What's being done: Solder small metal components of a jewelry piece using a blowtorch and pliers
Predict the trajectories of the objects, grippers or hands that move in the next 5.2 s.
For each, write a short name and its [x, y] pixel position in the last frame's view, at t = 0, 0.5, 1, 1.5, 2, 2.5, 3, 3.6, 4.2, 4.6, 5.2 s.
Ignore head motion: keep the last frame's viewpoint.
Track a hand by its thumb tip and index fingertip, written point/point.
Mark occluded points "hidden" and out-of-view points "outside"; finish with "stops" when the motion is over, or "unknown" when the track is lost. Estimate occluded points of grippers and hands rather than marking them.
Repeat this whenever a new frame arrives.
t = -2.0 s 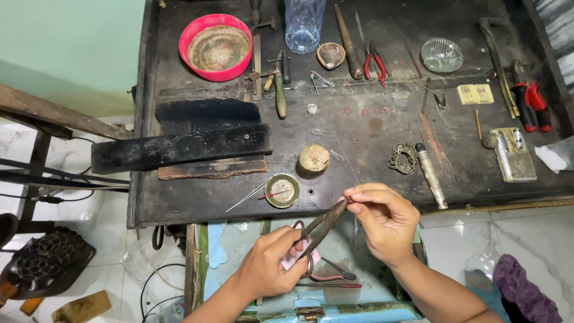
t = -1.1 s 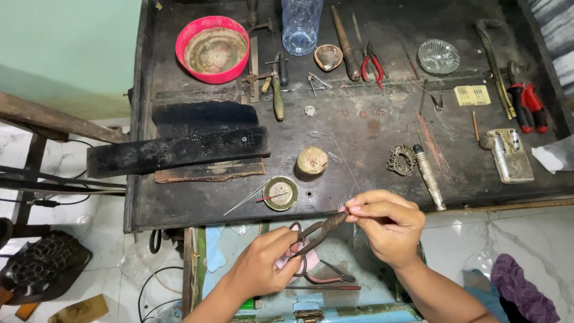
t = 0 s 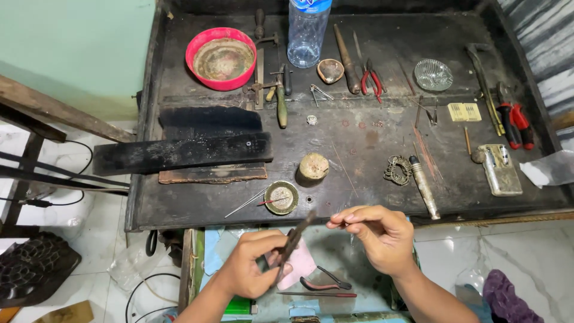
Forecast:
dark metal shears: [292, 243] [295, 241] [304, 241] [302, 239] [290, 229] [293, 226] [315, 232] [353, 206] stops
steel tweezers: [247, 203] [247, 203] [247, 203] [247, 203] [247, 203] [247, 203] [247, 203] [235, 194] [228, 148] stops
small copper wire jewelry piece: [343, 223] [344, 216] [346, 217] [346, 216] [341, 195] hidden hidden hidden hidden hidden hidden
left hand: [293, 265]/[289, 254] [294, 265]/[294, 255] [298, 266]/[292, 258] [296, 265]/[292, 256] [291, 255]/[294, 241] [288, 254]/[283, 250] [295, 264]/[289, 248] [227, 199]/[227, 201] [220, 156]/[220, 146] [220, 154]/[222, 148] [220, 154]/[222, 153]
right hand: [350, 227]/[348, 224] [347, 224]/[348, 208] [348, 225]/[359, 211] [346, 223]/[358, 208] [348, 195]/[342, 185] [338, 205]/[333, 200] [316, 240]/[304, 225] [358, 206]/[344, 193] [355, 206]/[344, 192] [353, 204]/[341, 191] [352, 201]/[341, 190]

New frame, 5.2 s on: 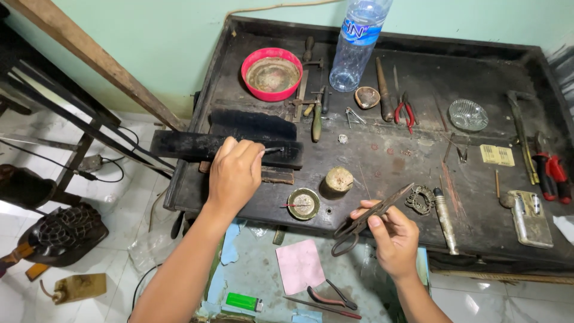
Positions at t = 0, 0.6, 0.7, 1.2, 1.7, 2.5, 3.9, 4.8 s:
dark metal shears: [370, 218] [375, 213] [376, 214] [374, 216] [371, 216] [367, 221] [383, 215] [325, 270]
steel tweezers: [268, 150] [295, 189] [297, 195] [297, 201] [287, 212] [287, 189] [269, 76] [249, 106]
small silvery jewelry setting: [283, 149] [323, 175] [325, 181] [326, 192] [314, 203] [319, 182] [276, 76] [267, 118]
left hand: [259, 152]/[261, 152] [276, 196]/[284, 193] [280, 197]/[285, 199] [277, 202]/[281, 208] [265, 205]/[268, 212] [273, 192]/[276, 195] [262, 83]/[263, 78] [239, 110]/[237, 117]
right hand: [373, 215]/[363, 205] [377, 213]/[367, 203] [377, 214]/[368, 203] [375, 215]/[367, 205] [370, 218]/[363, 206] [366, 220]/[359, 209] [385, 205]/[373, 194] [319, 278]/[331, 268]

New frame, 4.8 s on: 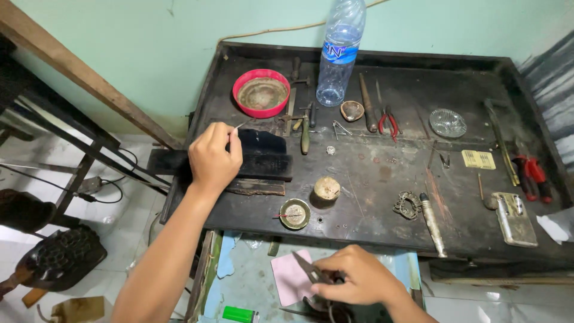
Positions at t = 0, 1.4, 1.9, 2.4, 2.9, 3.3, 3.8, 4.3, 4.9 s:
dark metal shears: [319, 280] [308, 286] [308, 286] [308, 286] [308, 286] [308, 286] [308, 286] [304, 265] [330, 260]
steel tweezers: [240, 127] [286, 219] [275, 218] [232, 212] stops
small silvery jewelry setting: [257, 137] hidden [331, 233] [349, 225] [341, 213] [335, 204] [355, 200] hidden hidden
left hand: [230, 131]/[229, 138] [281, 215]/[277, 220] [270, 220]/[270, 217] [301, 287]/[307, 272] [321, 291]/[327, 292] [324, 315]/[332, 304] [329, 308]/[326, 291] [301, 271]/[306, 259] [332, 305]/[325, 279]
right hand: [313, 288]/[325, 278] [319, 245]/[320, 237] [339, 238]/[339, 234] [352, 230]/[351, 227] [363, 294]/[357, 292] [342, 210]/[344, 203] [361, 204]/[360, 199] [353, 221]/[347, 220] [331, 230]/[325, 245]

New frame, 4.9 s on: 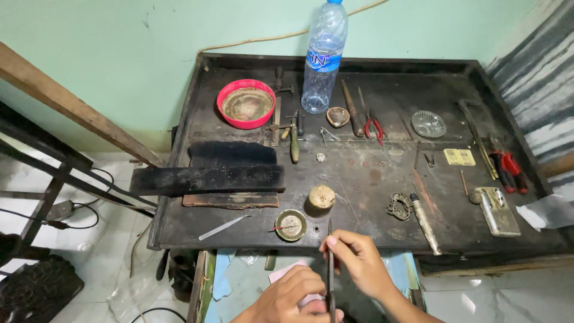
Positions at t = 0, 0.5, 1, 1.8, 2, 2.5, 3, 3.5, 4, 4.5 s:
dark metal shears: [330, 269] [337, 261] [325, 260] [333, 253] stops
small silvery jewelry setting: hidden hidden [356, 213] [358, 222] [357, 223] [360, 229] [360, 232] [360, 232] [361, 224] [358, 229]
left hand: [337, 316]/[328, 290] [326, 283]/[325, 270] [329, 286]/[327, 272] [318, 279]/[320, 269] [316, 278]/[318, 265] [313, 280]/[317, 273] stops
right hand: [328, 238]/[323, 253] [346, 231]/[337, 235] [364, 217]/[359, 208] [363, 225]/[359, 218] [361, 226]/[358, 220] [362, 232]/[362, 227] [363, 235]/[363, 231] [365, 233]/[365, 228] [365, 229]/[365, 223] [360, 232]/[362, 227]

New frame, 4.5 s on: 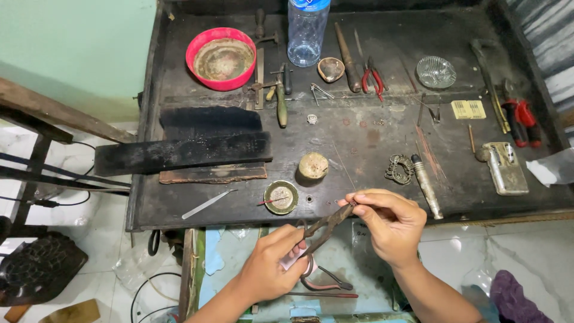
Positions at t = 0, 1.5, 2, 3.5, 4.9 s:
dark metal shears: [324, 231] [317, 247] [305, 238] [323, 237] [324, 235]
small silvery jewelry setting: [352, 204] [354, 220] [350, 215] [357, 206] [355, 203]
left hand: [302, 257]/[305, 250] [311, 270]/[305, 261] [305, 265]/[304, 250] [305, 262]/[297, 265] [303, 259]/[296, 267]
right hand: [354, 207]/[356, 201] [364, 222]/[360, 216] [353, 221]/[355, 207] [358, 211]/[365, 206] [357, 209]/[365, 207]

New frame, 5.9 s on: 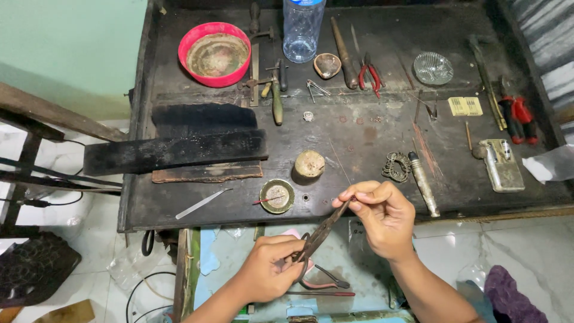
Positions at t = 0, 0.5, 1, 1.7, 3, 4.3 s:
dark metal shears: [318, 235] [319, 254] [322, 259] [310, 265] [285, 241] [310, 257]
small silvery jewelry setting: [351, 199] [357, 201] [360, 200] [362, 180] [334, 201] [354, 199]
left hand: [309, 258]/[295, 268] [312, 273]/[296, 276] [311, 280]/[302, 278] [282, 281]/[271, 276] [269, 253]/[269, 242] [282, 278]/[286, 259]
right hand: [355, 204]/[363, 206] [360, 204]/[373, 203] [361, 202]/[383, 192] [367, 183]/[371, 175] [336, 203]/[332, 198] [360, 202]/[363, 184]

